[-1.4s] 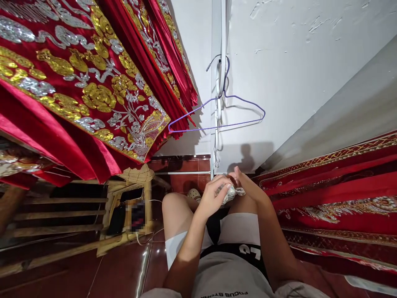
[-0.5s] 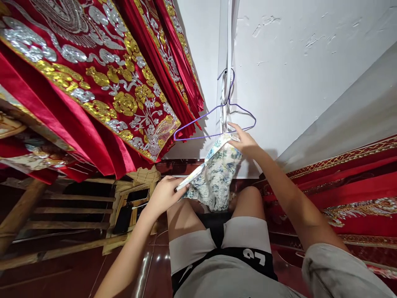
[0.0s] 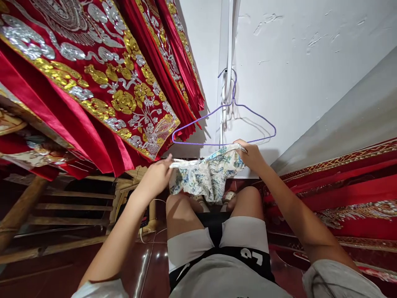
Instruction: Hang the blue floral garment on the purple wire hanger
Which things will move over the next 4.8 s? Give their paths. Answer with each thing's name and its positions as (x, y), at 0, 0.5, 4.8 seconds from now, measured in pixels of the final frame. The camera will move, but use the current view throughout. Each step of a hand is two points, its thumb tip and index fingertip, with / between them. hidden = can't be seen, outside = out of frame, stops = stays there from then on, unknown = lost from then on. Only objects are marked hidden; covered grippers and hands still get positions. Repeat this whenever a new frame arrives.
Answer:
blue floral garment: (208, 174) (218, 168) (210, 162)
left hand: (173, 166)/(177, 164) (187, 128)/(192, 127) (210, 191)/(209, 182)
right hand: (237, 150)/(233, 150) (239, 153)/(237, 153) (225, 183)/(226, 196)

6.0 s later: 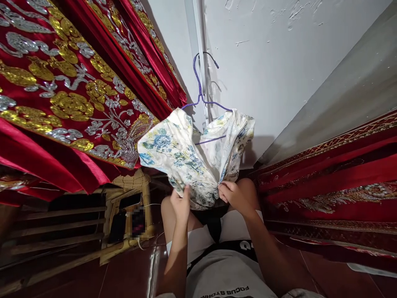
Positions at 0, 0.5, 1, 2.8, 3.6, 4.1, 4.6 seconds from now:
blue floral garment: (197, 159) (211, 149) (212, 151) (226, 181) (207, 179) (210, 167) (215, 157)
purple wire hanger: (203, 116) (203, 116) (203, 116) (203, 116) (203, 116) (220, 118) (212, 109)
left hand: (188, 186)/(185, 185) (214, 185)/(214, 189) (220, 182)/(221, 182) (226, 176)/(229, 176) (187, 197)/(189, 197) (178, 145)/(178, 145) (176, 136)/(179, 137)
right hand: (218, 186)/(224, 194) (215, 187)/(217, 195) (218, 125)/(216, 137) unknown

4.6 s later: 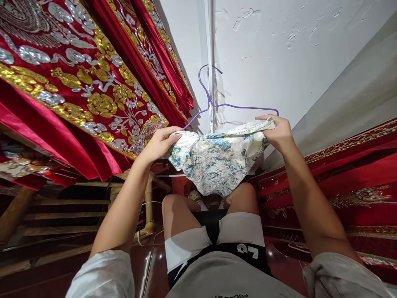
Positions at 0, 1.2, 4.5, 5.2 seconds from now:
blue floral garment: (217, 157) (213, 152) (208, 162) (211, 151)
purple wire hanger: (217, 114) (209, 110) (217, 119) (217, 119)
left hand: (183, 136)/(185, 137) (170, 128)/(168, 132) (200, 186)/(202, 180) (214, 186)/(215, 188)
right hand: (259, 130)/(259, 119) (258, 126)/(246, 130) (216, 183)/(218, 187) (214, 185)/(214, 193)

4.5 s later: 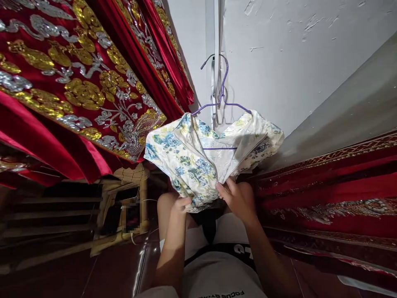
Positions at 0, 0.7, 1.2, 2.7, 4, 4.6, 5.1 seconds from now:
blue floral garment: (208, 161) (211, 150) (220, 153) (221, 155) (219, 162) (219, 197) (213, 173)
left hand: (199, 187)/(200, 181) (214, 187)/(214, 189) (216, 183)/(214, 188) (222, 124)/(221, 128) (178, 156)/(179, 161) (217, 188)/(221, 181) (189, 184)/(178, 190)
right hand: (216, 185)/(218, 188) (214, 187)/(213, 195) (224, 111)/(219, 124) (227, 124)/(234, 126) (224, 187)/(231, 195) (206, 181)/(203, 180) (230, 140)/(224, 132)

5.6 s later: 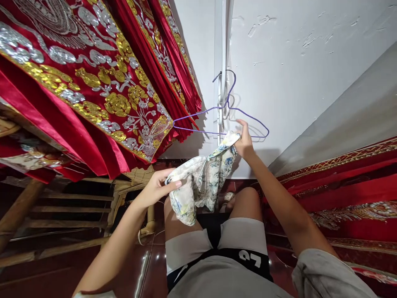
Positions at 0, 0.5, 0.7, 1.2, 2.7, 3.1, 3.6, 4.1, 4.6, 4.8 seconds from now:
blue floral garment: (203, 178) (214, 170) (219, 168) (216, 168) (234, 156) (253, 151) (226, 159) (208, 164) (211, 163) (208, 159)
purple wire hanger: (225, 118) (225, 118) (233, 124) (233, 126) (227, 119) (258, 101) hidden hidden (218, 122) (218, 122)
left hand: (183, 184)/(184, 182) (178, 158)/(177, 163) (180, 136)/(185, 138) (173, 155)/(176, 158) (186, 128)/(183, 131) (204, 113)/(198, 111) unknown
right hand: (231, 140)/(231, 125) (246, 151)/(254, 154) (250, 149)/(259, 155) (247, 153)/(255, 156) (298, 123)/(267, 137) (316, 133)/(311, 142) (245, 202)/(227, 200) (239, 191)/(227, 194) (223, 183)/(224, 191) (217, 184)/(220, 192)

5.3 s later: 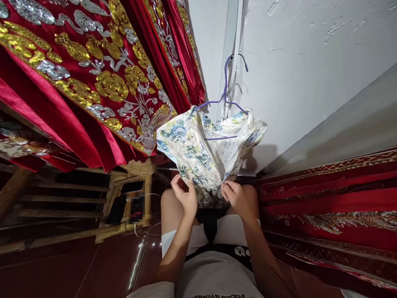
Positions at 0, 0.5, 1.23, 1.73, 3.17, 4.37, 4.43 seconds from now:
blue floral garment: (210, 154) (226, 148) (228, 150) (219, 145) (213, 177) (224, 160) (224, 158)
purple wire hanger: (223, 113) (223, 113) (223, 113) (223, 113) (223, 113) (234, 115) (232, 113)
left hand: (192, 179)/(184, 176) (220, 187)/(219, 193) (231, 127)/(232, 130) unknown
right hand: (220, 183)/(226, 193) (226, 157)/(226, 166) (232, 132)/(230, 142) (224, 166)/(225, 175) (226, 137)/(221, 129) (269, 130)/(269, 118) (268, 129)/(267, 121)

